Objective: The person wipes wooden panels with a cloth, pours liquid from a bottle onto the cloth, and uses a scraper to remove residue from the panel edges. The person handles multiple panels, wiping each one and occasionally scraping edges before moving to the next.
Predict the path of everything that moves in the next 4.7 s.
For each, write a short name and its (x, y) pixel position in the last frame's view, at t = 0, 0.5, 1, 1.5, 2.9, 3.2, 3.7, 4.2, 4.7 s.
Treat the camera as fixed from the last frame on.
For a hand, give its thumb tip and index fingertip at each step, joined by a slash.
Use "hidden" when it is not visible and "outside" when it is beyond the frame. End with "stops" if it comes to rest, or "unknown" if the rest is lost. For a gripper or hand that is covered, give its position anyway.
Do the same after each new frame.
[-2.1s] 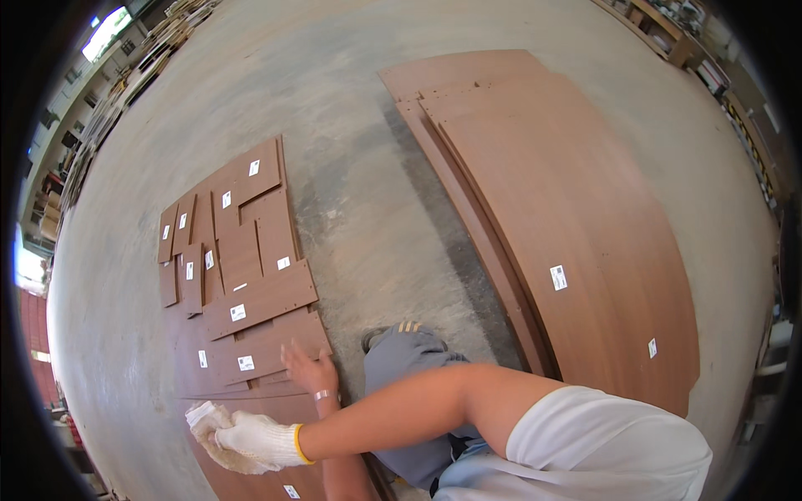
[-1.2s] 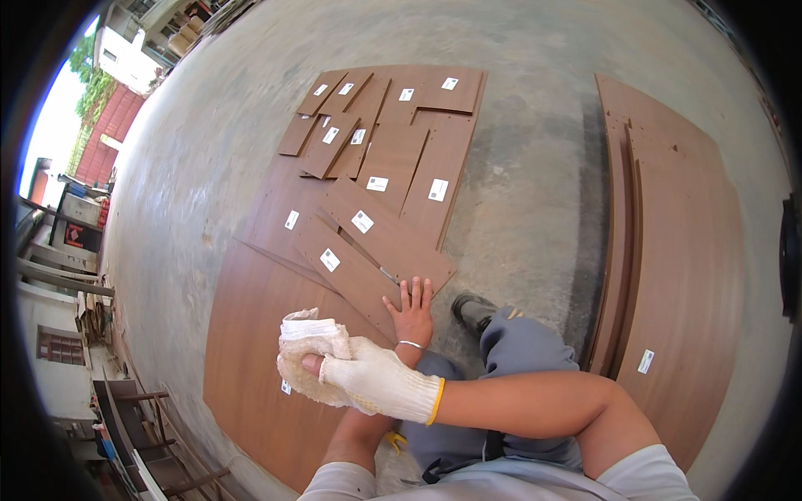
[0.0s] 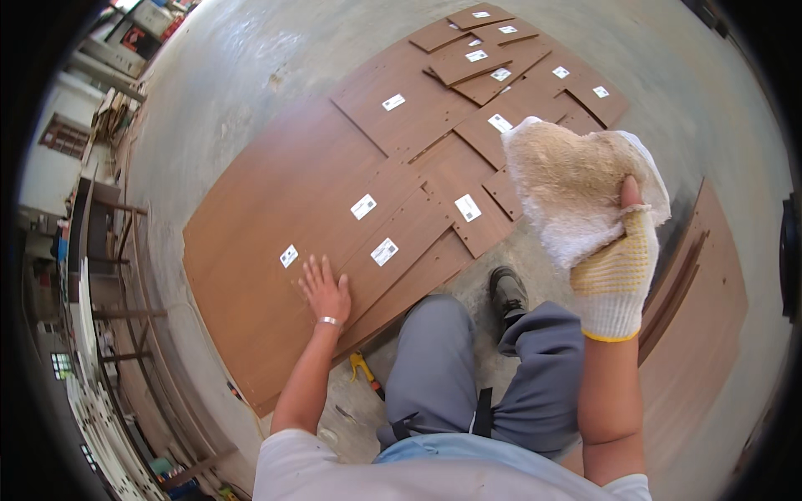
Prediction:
stained white cloth: (576, 188) (548, 183) (442, 182) (381, 179) (334, 259) (336, 259) (329, 268) (306, 356) (313, 411)
narrow brown labeled wooden panel: (388, 254) (364, 295) (360, 298) (343, 295) (341, 307) stops
narrow brown labeled wooden panel: (355, 219) (318, 272) (300, 288) (281, 288) (258, 333) stops
clear plastic bottle with green cap: hidden hidden (316, 448) (316, 448) (316, 448) (316, 448) (316, 448) (315, 448) (292, 446)
left hand: (344, 278)/(325, 259) (334, 308)/(309, 294) (333, 306)/(306, 298) (317, 302)/(292, 297) (361, 420)/(355, 422) (329, 369)/(331, 376) (361, 448)/(358, 455) (330, 442)/(322, 452) (308, 460)/(296, 452)
right hand: (632, 182)/(607, 155) (598, 168)/(573, 155) (460, 154)/(444, 151) (396, 159)/(381, 160) (333, 235)/(322, 243) (334, 235)/(326, 242) (326, 244)/(320, 249) (295, 333)/(304, 342) (308, 409)/(323, 417)

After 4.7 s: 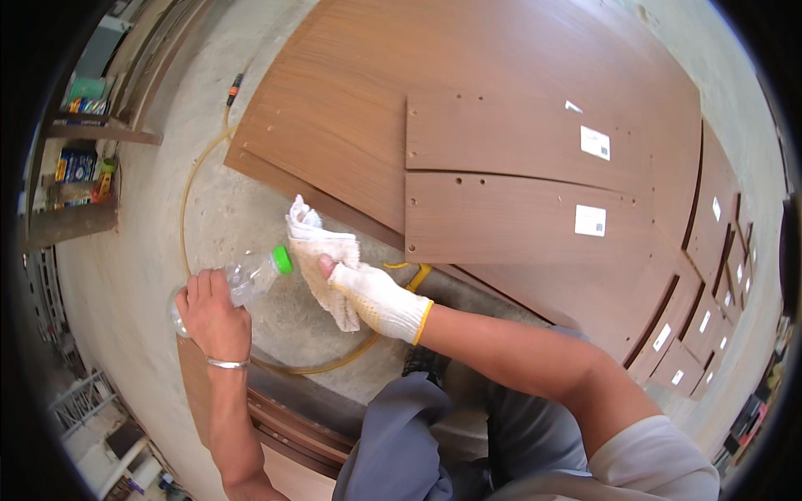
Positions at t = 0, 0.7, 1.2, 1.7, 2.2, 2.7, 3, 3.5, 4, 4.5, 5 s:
stained white cloth: (321, 261) (334, 272) (550, 81) (400, 179) (415, 219) (377, 169) (384, 110) (392, 79) (609, 108) (642, 173) (649, 135)
narrow brown labeled wooden panel: (539, 220) (539, 220) (539, 220) (489, 246) (620, 220) (612, 223) (497, 220) (484, 234) (539, 220) (544, 218) (552, 222)
clear plastic bottle with green cap: (236, 284) (264, 284) (268, 276) stops
left hand: (227, 301)/(224, 277) (281, 278)/(263, 268) (556, 302)/(561, 258) (596, 249)/(582, 192) (595, 247)/(579, 184) (587, 238)/(579, 181) (593, 249)/(582, 189) (581, 234)/(579, 183) (583, 251)/(564, 181) (573, 249)/(559, 176) (574, 250)/(563, 177)
right hand: (322, 258)/(317, 276) (353, 240)/(321, 255) (553, 148)/(538, 109) (428, 165)/(408, 152) (434, 174)/(413, 158) (430, 213)/(428, 196) (415, 138)/(401, 127) (399, 121)/(389, 113) (615, 150)/(607, 130) (631, 213)/(631, 194) (630, 168)/(633, 153)

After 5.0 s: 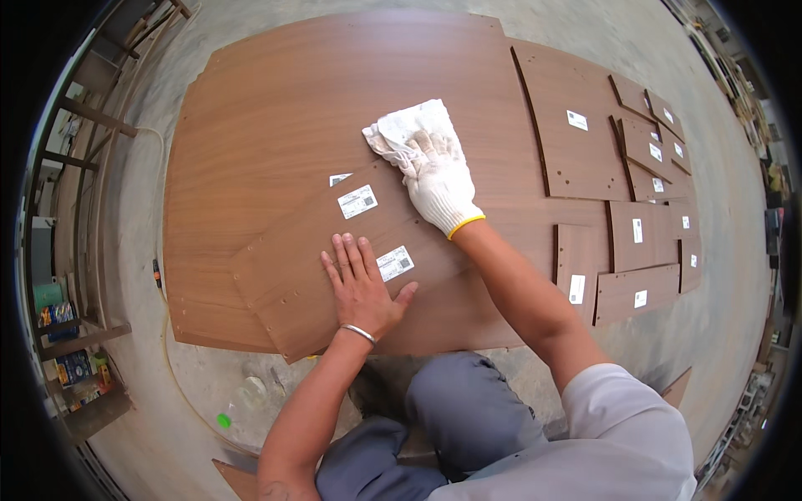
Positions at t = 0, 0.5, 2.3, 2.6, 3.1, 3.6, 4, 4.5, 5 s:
stained white cloth: (411, 135) (370, 241) (278, 287) (310, 258) (268, 291) (331, 310) (343, 322) (415, 291) (445, 269)
narrow brown labeled wooden panel: (382, 271) (358, 284) (376, 267) (399, 263) (380, 265) (384, 262) (378, 267) (367, 280) (369, 277)
narrow brown labeled wooden panel: (328, 223) (320, 223) (329, 217) (355, 203) (336, 214) (329, 217) (336, 215) (334, 220) (335, 223)
left hand: (405, 285)/(352, 242) (392, 288)/(347, 243) (269, 328)/(240, 305) (275, 323)/(251, 296) (278, 322)/(253, 296) (273, 297)/(253, 270) (278, 293)/(259, 264) (278, 297)/(257, 268) (276, 302)/(255, 272)
right hand: (409, 183)/(409, 164) (389, 253)/(386, 228) (309, 310)/(299, 292) (333, 289)/(303, 266) (277, 330)/(272, 308) (362, 335)/(340, 315) (376, 351)/(355, 331) (439, 319)/(419, 293) (474, 293)/(454, 273)

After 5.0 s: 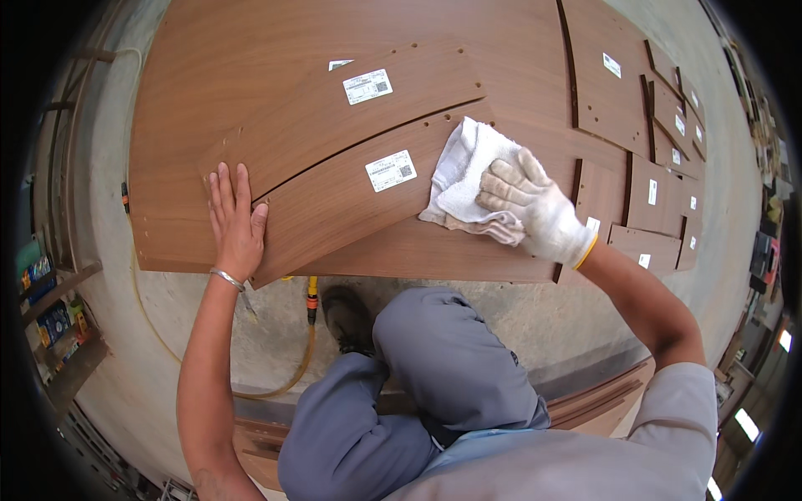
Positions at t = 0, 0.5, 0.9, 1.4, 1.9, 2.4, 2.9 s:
stained white cloth: (470, 182) (288, 259) (587, 142) (364, 96) (225, 155) (217, 161) (378, 75)
narrow brown labeled wooden panel: (373, 182) (378, 176) (384, 180) (361, 190) (365, 184) (351, 200) (351, 193)
narrow brown labeled wooden panel: (345, 113) (348, 104) (354, 107) (309, 124) (318, 104) (341, 107) (318, 124)
left hand: (261, 202)/(241, 165) (256, 199)/(240, 160) (263, 199)/(241, 163) (448, 186)/(404, 134) (459, 194)/(411, 130) (452, 187)/(403, 130) (449, 194)/(395, 133)
right hand: (498, 215)/(481, 187) (313, 302)/(291, 272) (592, 177)/(587, 151) (416, 133)/(372, 111) (259, 167)/(233, 176) (240, 189)/(220, 190) (414, 109)/(398, 93)

